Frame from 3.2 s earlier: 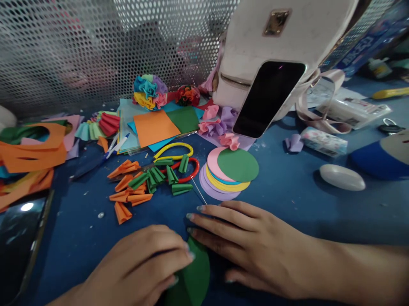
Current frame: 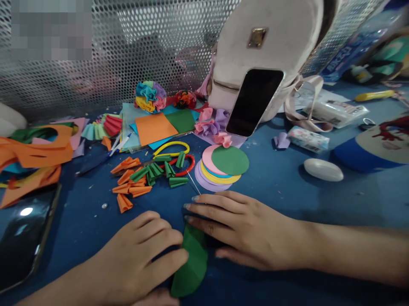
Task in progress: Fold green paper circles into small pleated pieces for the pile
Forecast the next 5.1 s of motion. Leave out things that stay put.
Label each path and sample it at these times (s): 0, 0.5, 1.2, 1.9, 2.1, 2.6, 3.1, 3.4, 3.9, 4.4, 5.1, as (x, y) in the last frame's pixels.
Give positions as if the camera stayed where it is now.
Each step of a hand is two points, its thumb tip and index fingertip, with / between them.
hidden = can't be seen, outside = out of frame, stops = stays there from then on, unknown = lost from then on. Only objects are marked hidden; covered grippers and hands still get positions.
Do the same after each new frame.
green paper circle: (192, 262) (192, 254) (194, 222) (206, 241) (208, 237) (200, 247) (197, 254) (195, 256) (194, 258) (200, 257) (202, 253)
left hand: (183, 287)/(189, 257) (171, 246)/(183, 265) (201, 229)/(215, 209) (196, 237)/(202, 203) (181, 234)/(187, 197) (170, 250)/(182, 242) (171, 255)/(178, 251) (173, 264)/(178, 260) (173, 279)/(178, 266) (186, 295)/(192, 269) (182, 286)/(193, 270)
right hand: (214, 257)/(189, 222) (208, 260)/(201, 251) (195, 254)/(229, 239) (203, 222)/(217, 219) (207, 218)/(218, 221) (203, 229)/(189, 219) (194, 243)/(192, 232) (193, 245)/(197, 237) (194, 253)/(192, 239) outside/(194, 239) outside/(218, 244)

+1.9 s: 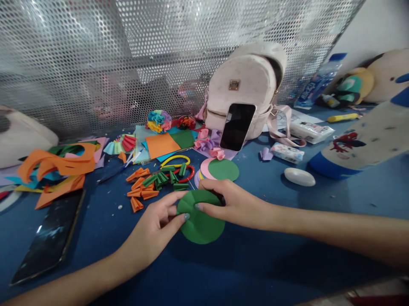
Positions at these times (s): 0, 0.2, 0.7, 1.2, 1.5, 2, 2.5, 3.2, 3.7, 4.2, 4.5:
green paper circle: (201, 218) (203, 219) (198, 228) (195, 233) (194, 235) (193, 237) (198, 236) (200, 234) (196, 238) (204, 238) (210, 233)
left hand: (193, 211)/(198, 195) (184, 216)/(188, 191) (176, 228)/(185, 227) (176, 232)/(182, 233) (178, 239)/(181, 239) (178, 246)/(182, 241) (187, 257)/(192, 244) (184, 253)/(193, 245) (183, 253)/(191, 243) (188, 249)/(199, 235) (195, 222)/(204, 226)
right hand: (199, 206)/(209, 204) (203, 208)/(211, 209) (200, 216)/(190, 210) (193, 223)/(192, 221) (193, 225)/(196, 224) (193, 234)/(192, 227) (205, 287)/(193, 227) (229, 299)/(212, 229) (192, 275)/(189, 222) (234, 294)/(223, 233) (219, 251)/(221, 226)

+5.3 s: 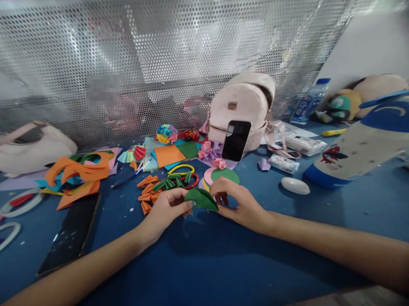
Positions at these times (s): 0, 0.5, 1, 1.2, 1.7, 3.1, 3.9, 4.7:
green paper circle: (201, 200) (203, 201) (201, 203) (203, 206) (203, 209) (203, 209) (206, 203) (207, 203)
left hand: (197, 203)/(192, 205) (198, 205)/(194, 207) (199, 203)/(195, 207) (204, 204)/(199, 208) (208, 211)/(205, 213) (200, 204)/(210, 208) (199, 209)/(210, 210) (204, 212)/(212, 206)
right hand: (213, 204)/(213, 199) (208, 211)/(211, 195) (207, 214)/(209, 211) (206, 215)/(207, 214) (205, 211)/(205, 212) (208, 213)/(206, 210) (212, 203)/(215, 202) (213, 203)/(214, 201)

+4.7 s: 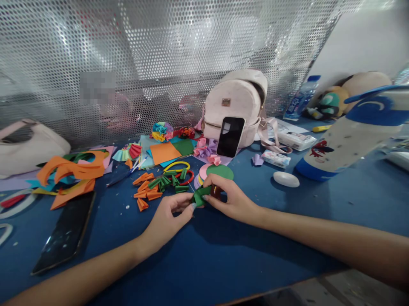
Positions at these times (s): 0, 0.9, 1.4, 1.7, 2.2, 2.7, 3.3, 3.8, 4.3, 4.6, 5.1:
green paper circle: (201, 197) (198, 202) (198, 202) (197, 203) (198, 203) (198, 204) (197, 202) (196, 201) (199, 209) (200, 205) (199, 206)
left hand: (197, 205)/(206, 200) (195, 200)/(195, 196) (196, 200)/(189, 209) (200, 206)/(199, 202) (204, 211)/(200, 209) (203, 209)/(192, 209) (198, 208)/(205, 206) (197, 204)/(195, 203) (197, 209)/(197, 210) (194, 204)/(195, 201) (194, 202)/(193, 192)
right hand: (206, 196)/(207, 195) (202, 200)/(210, 206) (208, 198)/(199, 202) (205, 197)/(202, 206) (203, 204)/(200, 212) (204, 217)/(200, 219) (200, 204)/(203, 204) (207, 198)/(202, 206) (201, 204)/(203, 205) (202, 197)/(207, 202) (207, 196)/(194, 198)

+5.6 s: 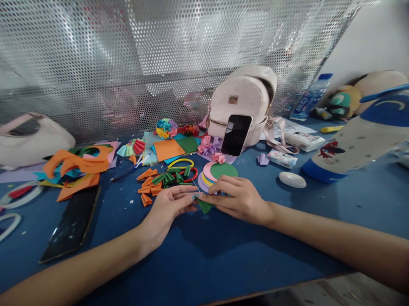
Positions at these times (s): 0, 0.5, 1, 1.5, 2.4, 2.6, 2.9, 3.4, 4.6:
green paper circle: (204, 204) (204, 203) (205, 195) (206, 199) (204, 197) (205, 197) (213, 214) (213, 213) (200, 216)
left hand: (200, 195)/(198, 189) (198, 195)/(196, 187) (200, 200)/(201, 195) (203, 203)/(202, 204) (204, 201)/(197, 214) (204, 199)/(198, 216) (207, 214)/(199, 227) (209, 210)/(205, 219) (201, 220)/(203, 221)
right hand: (212, 200)/(199, 197) (214, 200)/(198, 198) (209, 196)/(208, 200) (206, 199)/(214, 208) (206, 198)/(217, 209) (208, 197)/(223, 207) (209, 204)/(225, 214) (208, 202)/(218, 214) (216, 183)/(215, 186)

